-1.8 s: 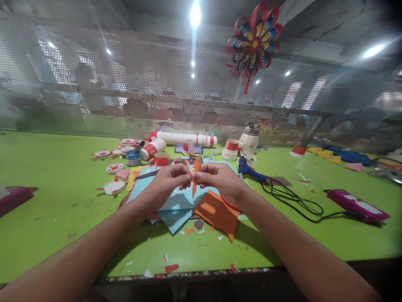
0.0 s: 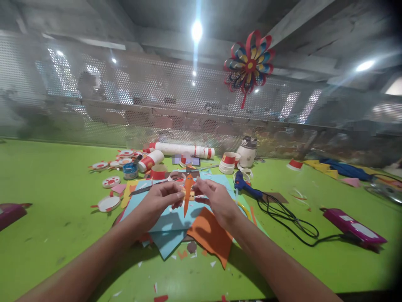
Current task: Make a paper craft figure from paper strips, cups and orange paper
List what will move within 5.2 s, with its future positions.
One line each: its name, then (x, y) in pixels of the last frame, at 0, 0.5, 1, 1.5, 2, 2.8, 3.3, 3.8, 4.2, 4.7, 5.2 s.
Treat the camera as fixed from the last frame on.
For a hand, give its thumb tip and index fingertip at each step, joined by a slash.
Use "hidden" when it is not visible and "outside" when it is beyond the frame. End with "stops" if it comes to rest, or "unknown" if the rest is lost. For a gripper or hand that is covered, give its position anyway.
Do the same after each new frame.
orange paper cutout figure: (188, 192) (184, 191) (184, 193) (186, 195) (187, 195) (190, 191) (193, 190) stops
left hand: (186, 195)/(182, 200) (182, 192)/(179, 196) (183, 195)/(180, 199) (185, 198)/(183, 200) (185, 198)/(183, 199) (182, 201)/(184, 200) (117, 157)/(119, 153) (104, 172)/(100, 170) (96, 175)/(92, 169) (86, 178)/(68, 163) (92, 177)/(88, 164)
right hand: (197, 180)/(194, 189) (204, 177)/(209, 182) (194, 188)/(198, 190) (191, 193)/(191, 193) (190, 195)/(194, 201) (192, 191)/(196, 196) (195, 190)/(199, 193) stops

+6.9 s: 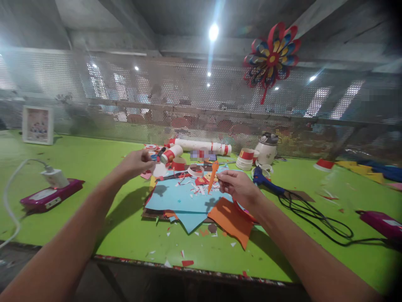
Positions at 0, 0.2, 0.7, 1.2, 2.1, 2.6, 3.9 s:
orange paper cutout figure: (213, 176) (215, 174) (211, 178) (209, 181) (208, 187) (205, 187) (211, 196)
white paper disc with red tabs: (160, 170) (184, 171) (205, 184) (204, 185) (206, 186) (206, 187) (211, 198)
left hand: (156, 165)/(151, 165) (186, 165)/(178, 163) (208, 176)/(204, 177) (209, 178)/(206, 178) (208, 184)/(208, 178) (207, 183)/(204, 181) (213, 190)/(212, 189)
right hand: (217, 175)/(220, 180) (220, 172)/(221, 176) (214, 179)/(215, 182) (212, 180)/(215, 186) (213, 182)/(216, 187) (212, 182)/(215, 173) (215, 181)/(217, 184)

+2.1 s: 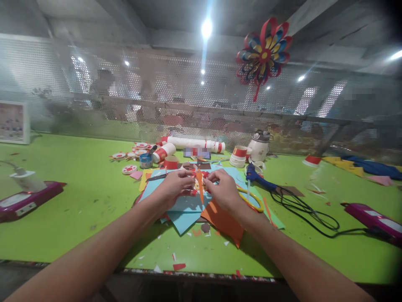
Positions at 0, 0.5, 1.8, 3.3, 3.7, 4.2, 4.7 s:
orange paper cutout figure: (200, 185) (197, 186) (203, 194) (204, 192) (205, 192) (203, 189) (198, 178)
white paper disc with red tabs: (199, 185) (198, 185) (204, 196) (205, 196) (205, 196) (203, 193) (197, 182)
left hand: (200, 182)/(200, 176) (199, 182)/(196, 179) (206, 189)/(205, 188) (206, 190)/(204, 188) (207, 189)/(204, 188) (205, 188)/(201, 186) (196, 177)/(194, 175)
right hand: (206, 180)/(209, 185) (205, 180)/(208, 171) (207, 180)/(210, 182) (206, 179)/(209, 181) (207, 179)/(210, 181) (209, 174)/(208, 177) (202, 177)/(204, 187)

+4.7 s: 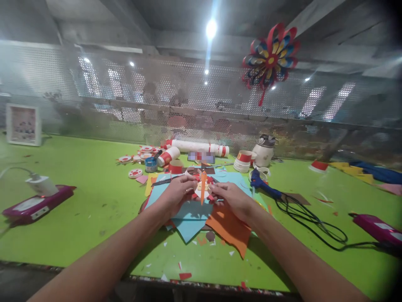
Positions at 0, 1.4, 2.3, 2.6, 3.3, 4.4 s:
orange paper cutout figure: (203, 186) (202, 179) stops
white paper disc with red tabs: (203, 190) (202, 182) stops
right hand: (208, 186)/(209, 196) (219, 176)/(217, 183) (202, 191)/(203, 197) (203, 193)/(203, 197) (203, 192)/(203, 197) (202, 194)/(204, 201)

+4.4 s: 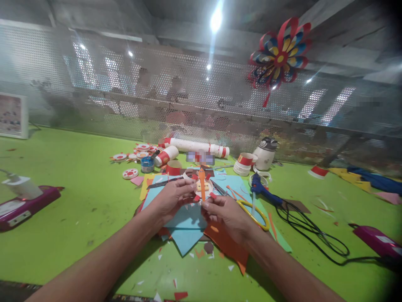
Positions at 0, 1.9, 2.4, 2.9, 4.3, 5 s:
orange paper cutout figure: (202, 184) (197, 190) hidden hidden (200, 184) (202, 183)
paper cup base with red dots: (130, 174) (130, 174) (121, 166) (112, 158) (207, 192) (208, 192)
right hand: (202, 204)/(204, 211) (152, 164)/(153, 166) unknown

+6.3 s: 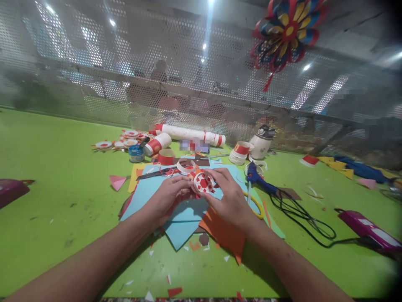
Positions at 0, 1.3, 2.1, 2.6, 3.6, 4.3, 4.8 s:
orange paper cutout figure: (197, 171) (197, 166) (198, 166) (198, 165) (197, 166) (199, 176) (202, 178)
white paper disc with red tabs: (193, 187) (194, 183) (194, 183) (193, 183) (195, 182) (199, 180) (200, 179)
paper cup base with red dots: (203, 184) (206, 180) (204, 181) (204, 182) (206, 180) (217, 173) (220, 174)
left hand: (196, 184)/(199, 185) (194, 176)/(197, 171) (195, 177)/(201, 174) (195, 178)/(199, 174) (195, 177)/(198, 175) (193, 176)/(195, 174) (193, 177)/(194, 173)
right hand: (204, 191)/(203, 172) (212, 192)/(207, 171) (213, 193)/(207, 170) (210, 194)/(209, 169) (212, 193)/(217, 167) (222, 177)/(224, 159) (227, 167)/(216, 168)

